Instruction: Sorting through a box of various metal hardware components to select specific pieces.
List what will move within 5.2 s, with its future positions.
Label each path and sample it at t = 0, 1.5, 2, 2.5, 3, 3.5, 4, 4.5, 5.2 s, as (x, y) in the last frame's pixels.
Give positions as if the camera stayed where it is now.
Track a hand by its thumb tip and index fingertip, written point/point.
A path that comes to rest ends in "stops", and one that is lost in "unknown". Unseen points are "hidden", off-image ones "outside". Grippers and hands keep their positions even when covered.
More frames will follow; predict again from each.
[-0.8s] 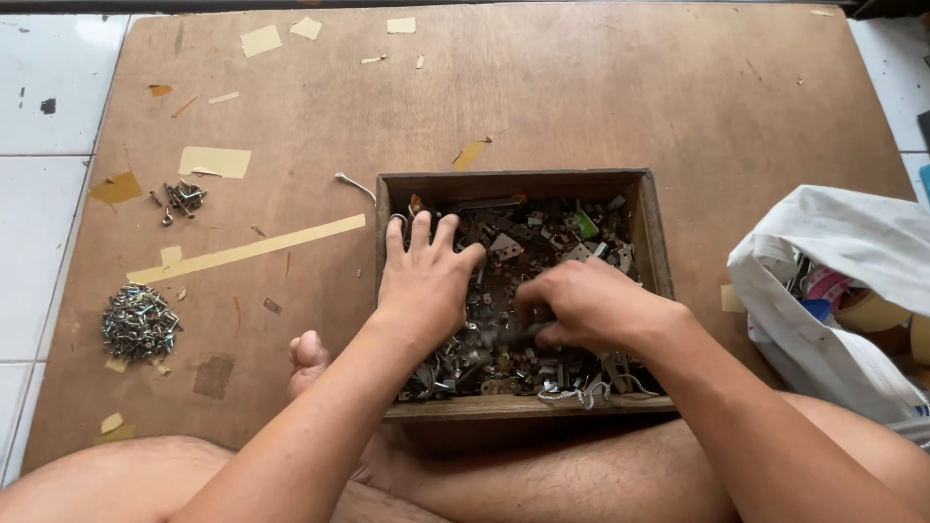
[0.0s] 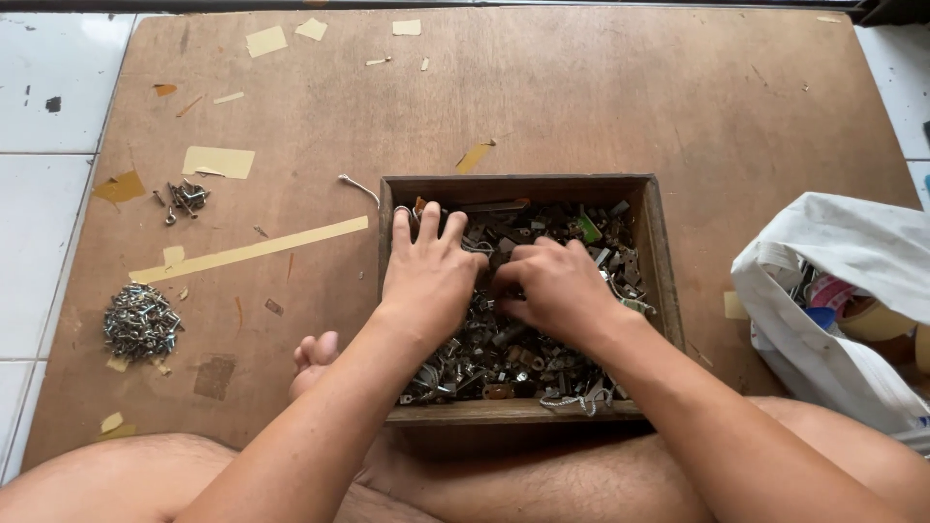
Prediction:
left hand: (459, 286)/(474, 277) (466, 272)/(473, 250) (467, 273)/(471, 253) (466, 277)/(470, 256) (486, 316)/(496, 288) (504, 317)/(499, 300) (485, 307)/(494, 284) (488, 324)/(498, 312) (466, 298)/(516, 281)
right hand: (499, 301)/(500, 293) (508, 253)/(508, 251) (509, 255)/(509, 248) (494, 275)/(493, 273) (515, 280)/(516, 289) (529, 357)/(560, 365) (511, 324)/(516, 316) (563, 276)/(561, 268) (568, 264)/(556, 251)

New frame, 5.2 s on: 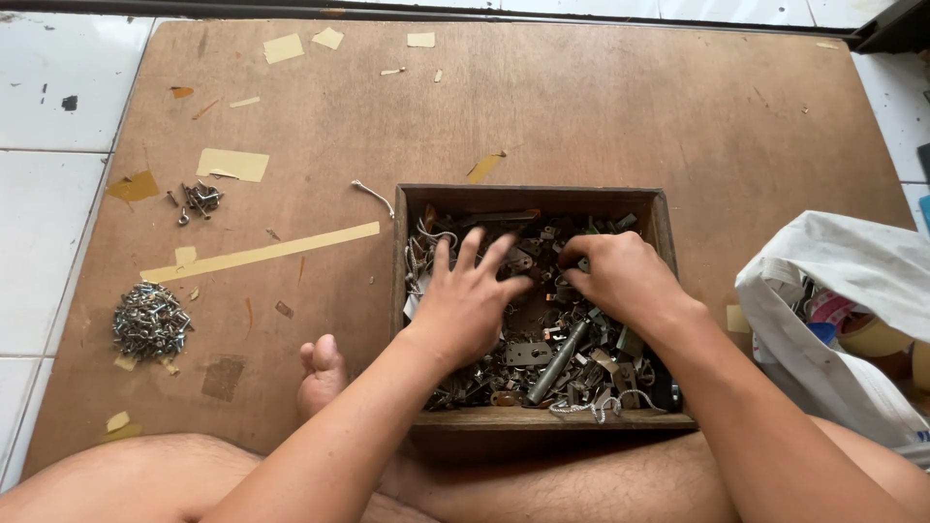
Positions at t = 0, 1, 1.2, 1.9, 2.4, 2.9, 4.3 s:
small green packet: hidden hidden hidden hidden hidden (523, 301) (545, 244)
left hand: (476, 304)/(524, 289) (495, 303)/(505, 265) (480, 286)/(482, 249) (480, 287)/(474, 255) (484, 271)/(474, 251) (500, 277)/(484, 256) (591, 397)/(605, 383)
right hand: (575, 274)/(563, 261) (560, 261)/(553, 256) (573, 252)/(561, 243) (577, 280)/(560, 261) (520, 317)/(502, 309) (566, 268)/(600, 292) (626, 397)/(658, 360)

